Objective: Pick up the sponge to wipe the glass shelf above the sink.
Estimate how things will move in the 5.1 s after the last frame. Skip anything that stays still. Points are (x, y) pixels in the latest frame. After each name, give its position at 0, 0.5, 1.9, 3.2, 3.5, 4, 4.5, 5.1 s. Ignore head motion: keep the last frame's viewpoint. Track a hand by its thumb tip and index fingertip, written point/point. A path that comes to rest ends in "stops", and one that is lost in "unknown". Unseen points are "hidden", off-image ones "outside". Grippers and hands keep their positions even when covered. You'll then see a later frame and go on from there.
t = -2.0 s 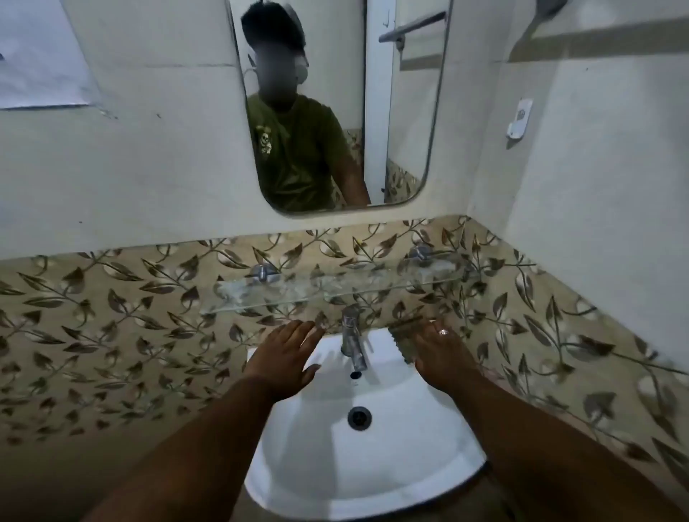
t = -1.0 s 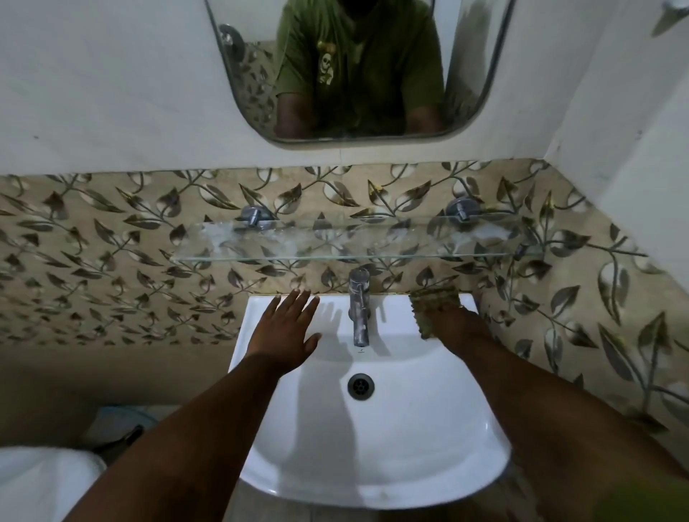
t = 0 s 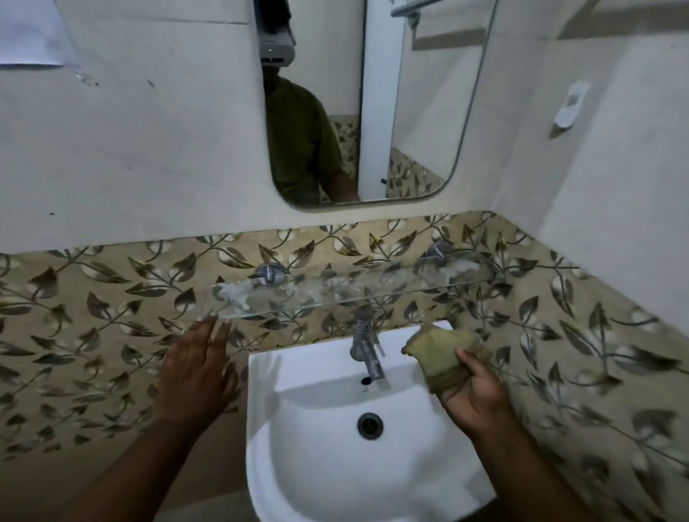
olive green sponge: (441, 355) (501, 244) (391, 268) (396, 274) (453, 261) (480, 252) (424, 267) (348, 278)
right hand: (456, 352)/(434, 333) (509, 223)/(498, 219) (343, 281)/(373, 255) (379, 293)/(385, 256) (430, 273)/(450, 251) (423, 249)/(468, 244) (370, 279)/(414, 255) (327, 311)/(326, 278)

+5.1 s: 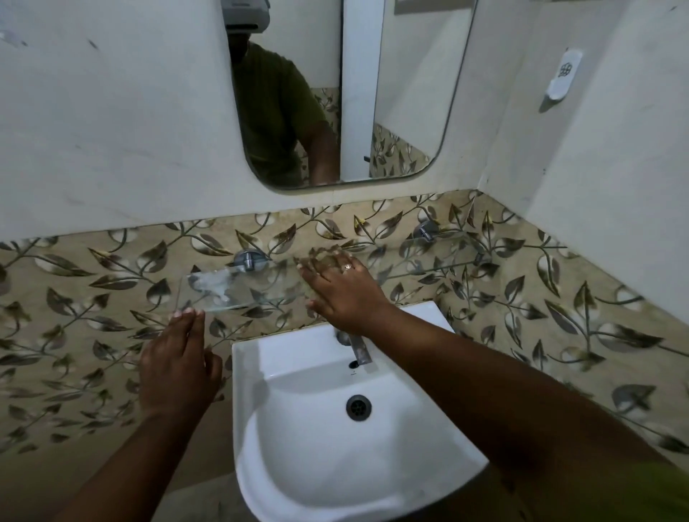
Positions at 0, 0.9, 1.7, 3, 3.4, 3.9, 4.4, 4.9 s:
olive green sponge: (328, 265) (445, 245) (297, 268) (464, 242) (396, 249) (315, 256) (371, 265) (397, 254)
left hand: (208, 361)/(196, 321) (229, 346)/(198, 321) (213, 371)/(196, 325) (213, 361)/(202, 319) (209, 368)/(201, 323) stops
right hand: (307, 300)/(305, 265) (396, 255)/(432, 237) (243, 314)/(278, 264) (400, 233)/(449, 231) (338, 255)/(387, 240) (246, 289)/(301, 252) (360, 289)/(365, 249) (350, 268)/(387, 244)

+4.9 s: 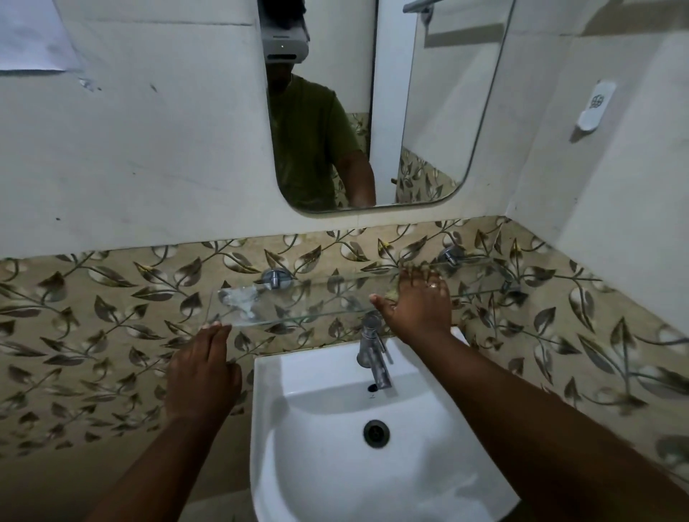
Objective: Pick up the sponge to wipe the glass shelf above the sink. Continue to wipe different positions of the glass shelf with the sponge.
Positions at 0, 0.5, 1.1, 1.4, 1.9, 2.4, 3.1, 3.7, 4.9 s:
olive green sponge: (420, 279) (340, 283) (241, 299) (218, 295) (301, 293) (390, 291) (230, 307) (393, 301) (238, 315)
left hand: (229, 383)/(223, 337) (220, 379)/(215, 328) (179, 397)/(164, 342) (150, 373)/(138, 328) (245, 305)/(244, 294) (196, 300)/(190, 268) (198, 372)/(196, 320) (184, 377)/(195, 322) (157, 331)/(203, 329)
right hand: (371, 291)/(410, 268) (281, 311)/(330, 276) (182, 341)/(242, 282) (182, 356)/(205, 285) (237, 362)/(238, 348) (349, 319)/(385, 278) (208, 360)/(217, 298) (374, 314)/(394, 288) (241, 354)/(230, 300)

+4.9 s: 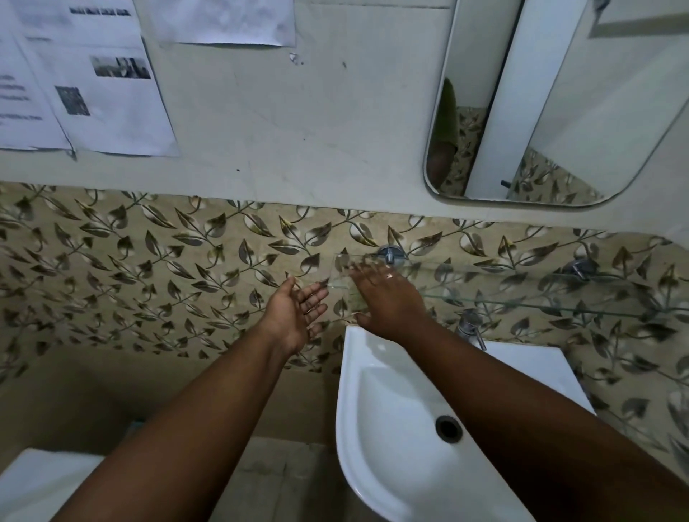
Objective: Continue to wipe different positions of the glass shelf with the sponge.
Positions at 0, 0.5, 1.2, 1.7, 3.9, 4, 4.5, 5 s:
olive green sponge: (361, 280) (477, 280) (341, 268) (400, 275) (554, 296) (531, 294) (418, 284) (356, 276)
left hand: (294, 278)/(326, 286) (306, 276)/(316, 274) (294, 312)/(294, 261) (280, 323)/(281, 275) (361, 304)/(340, 280) (362, 307)/(339, 280) (369, 307)/(347, 269) (366, 302)/(349, 267)
right hand: (357, 316)/(355, 266) (428, 294)/(468, 277) (319, 300)/(320, 263) (376, 289)/(395, 262) (553, 290)/(536, 301) unknown

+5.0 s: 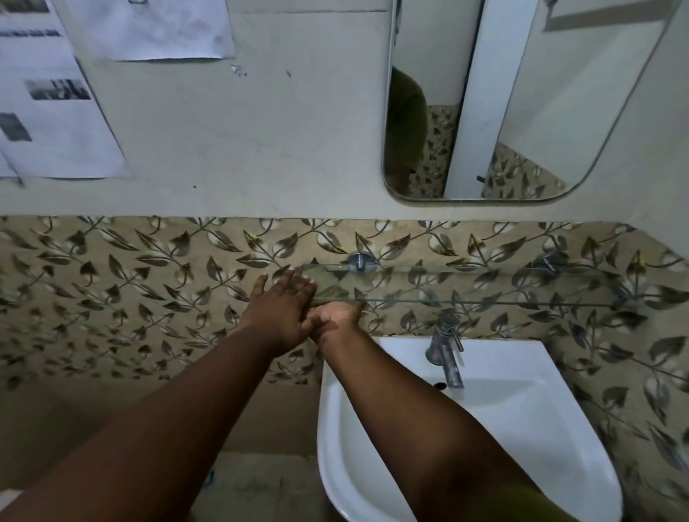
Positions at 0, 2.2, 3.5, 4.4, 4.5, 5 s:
olive green sponge: (325, 286) (534, 301) (335, 285) (525, 292) (551, 290) (583, 325)
left hand: (328, 314)/(314, 279) (336, 327)/(312, 286) (320, 311)/(309, 280) stops
right hand: (335, 306)/(321, 307) (573, 326)/(534, 299) (350, 282)/(323, 291) (503, 311)/(510, 324) (519, 313)/(522, 329) (630, 311)/(585, 299)

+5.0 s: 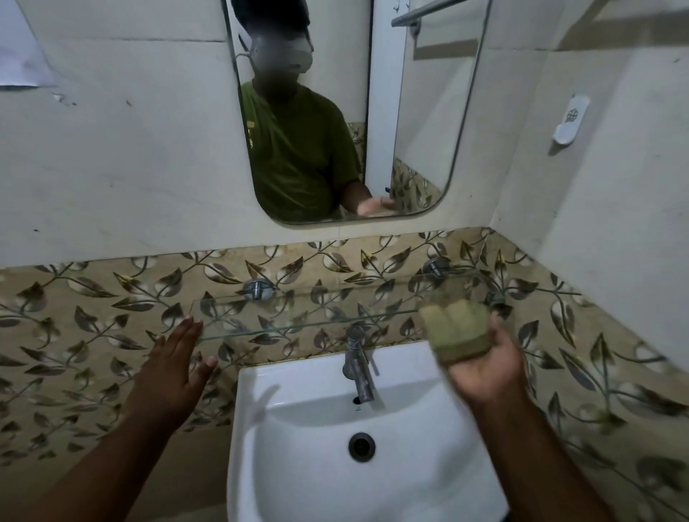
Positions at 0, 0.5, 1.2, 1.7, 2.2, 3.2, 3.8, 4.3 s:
olive green sponge: (456, 329) (446, 285) (307, 303) (364, 304) (470, 277) (266, 308) (404, 308) (411, 309)
left hand: (209, 356)/(197, 324) (215, 356)/(202, 325) (211, 360)/(200, 327) (210, 361)/(196, 327) (218, 356)/(202, 327) (213, 380)/(199, 331) (208, 380)/(193, 327) (215, 379)/(197, 326)
right hand: (485, 313)/(460, 303) (420, 290)/(432, 272) (236, 329)/(274, 291) (350, 329)/(353, 291) (420, 268)/(464, 265) (193, 341)/(243, 297) (375, 329)/(387, 285) (389, 316)/(403, 303)

